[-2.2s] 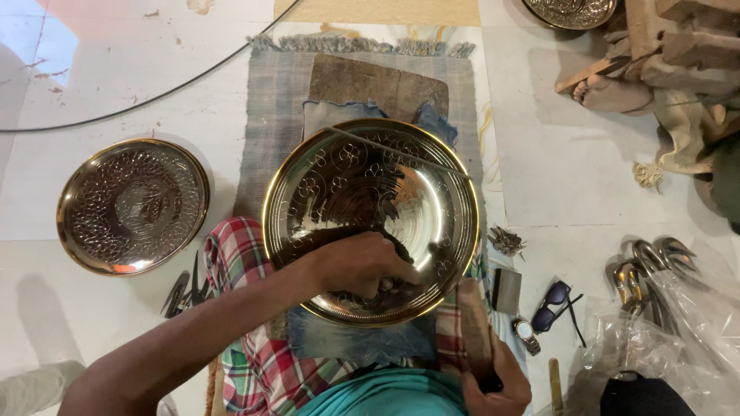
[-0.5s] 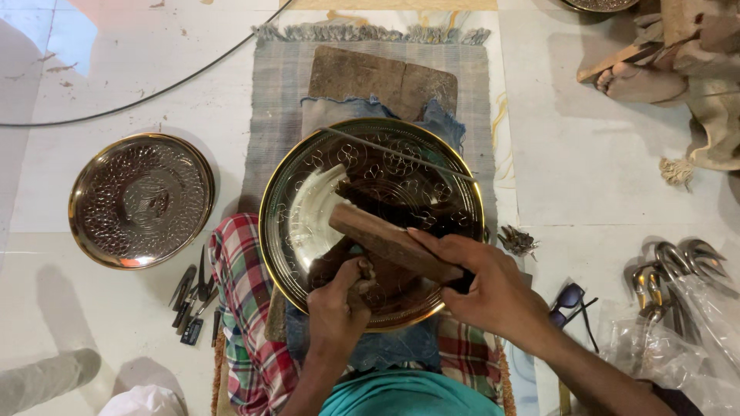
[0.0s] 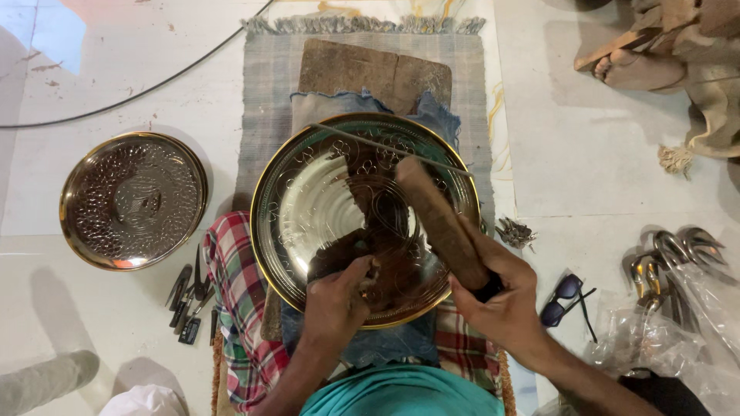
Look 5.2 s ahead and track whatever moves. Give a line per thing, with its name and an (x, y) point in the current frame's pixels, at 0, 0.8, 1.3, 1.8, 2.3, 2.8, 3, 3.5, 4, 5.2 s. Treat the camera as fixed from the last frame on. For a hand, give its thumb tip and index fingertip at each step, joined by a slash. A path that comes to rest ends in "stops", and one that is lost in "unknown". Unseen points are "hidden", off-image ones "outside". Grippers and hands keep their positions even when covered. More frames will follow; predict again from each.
wooden mallet stick: (449, 229) (490, 305) (527, 235) (503, 312) (438, 262) (393, 249) (390, 241) (390, 242) (449, 293) (454, 272)
small metal chisel punch: (370, 274) (344, 266) (276, 245) (290, 251) (355, 289) (360, 297) (357, 296) (371, 291) (379, 298) (381, 298)
left hand: (355, 298)/(369, 257) (330, 255)/(351, 246) (283, 240)/(276, 234) (304, 249)/(300, 238) (361, 302)/(359, 279) (366, 309)/(355, 285) (363, 317)/(352, 288) (365, 310)/(370, 284) (368, 315)/(383, 289) (365, 310)/(392, 284)
right hand: (457, 268)/(464, 210) (469, 345)/(487, 305) (482, 248)/(504, 211) (472, 328)/(481, 312) (460, 315)/(460, 259) (437, 282)/(365, 224) (433, 262)/(369, 221) (451, 281)/(402, 221) (490, 331)/(456, 279) (469, 324)/(480, 271)

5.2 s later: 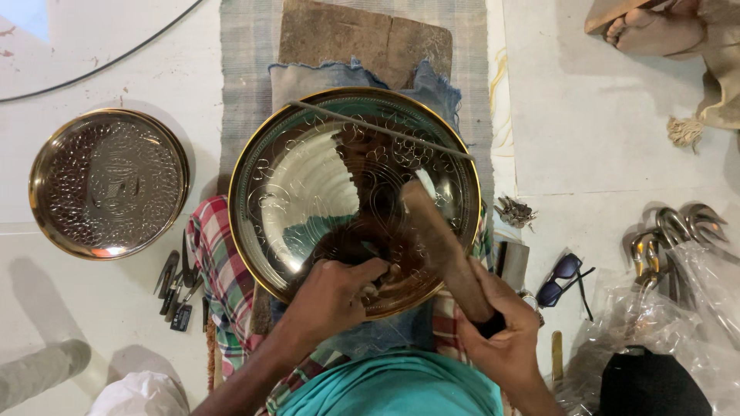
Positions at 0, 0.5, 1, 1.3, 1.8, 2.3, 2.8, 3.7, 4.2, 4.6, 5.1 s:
wooden mallet stick: (452, 257) (429, 271) (455, 281) (451, 307) (463, 267) (411, 253) (385, 238) (377, 249) (376, 247) (367, 242) (363, 238)
small metal chisel punch: (376, 283) (370, 286) (372, 284) (373, 290) (369, 286) (349, 288) (340, 286) (347, 294) (347, 290) (347, 287) (350, 284)
left hand: (360, 295)/(387, 269) (357, 301)/(378, 272) (347, 291)/(378, 273) (355, 294)/(394, 278) (348, 294)/(384, 267) (340, 295)/(349, 258) (340, 303)/(329, 275) (347, 302)/(338, 268) (347, 290)/(337, 268) (348, 292)/(346, 281) (349, 297)/(348, 279)
right hand: (466, 309)/(480, 256) (470, 320)/(438, 265) (449, 330)/(466, 281) (454, 355)/(472, 308) (459, 317)/(479, 262) (447, 288)/(398, 233) (424, 270)/(359, 215) (395, 274)/(335, 243) (391, 277)/(343, 232) (411, 269)/(346, 221) (399, 267)/(340, 223)

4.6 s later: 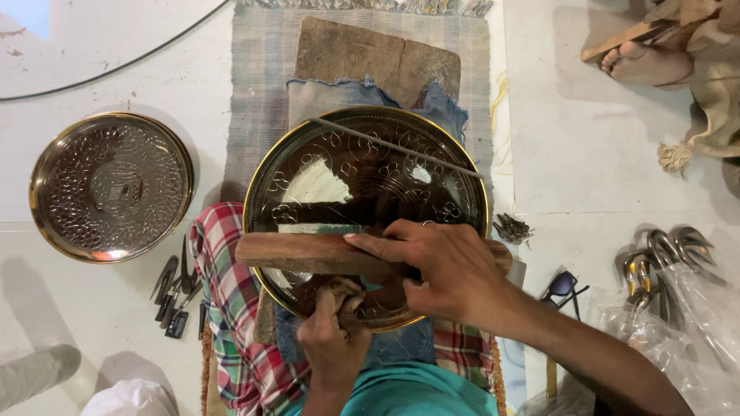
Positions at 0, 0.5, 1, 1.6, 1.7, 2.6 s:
wooden mallet stick: (372, 254) (369, 250) (417, 265) (431, 269) (439, 284) (429, 279)
small metal chisel punch: (348, 298) (351, 296) (361, 298) (378, 292) stops
left hand: (348, 303)/(347, 292) (350, 308)/(349, 290) (354, 303)/(366, 276) (350, 310)/(384, 274) (355, 302)/(392, 278) (360, 307)/(381, 275)
right hand: (415, 282)/(353, 233) (404, 280)/(347, 235) (453, 297)/(384, 243) (444, 327)/(452, 276) (441, 341)/(455, 283) (466, 338)/(457, 279)

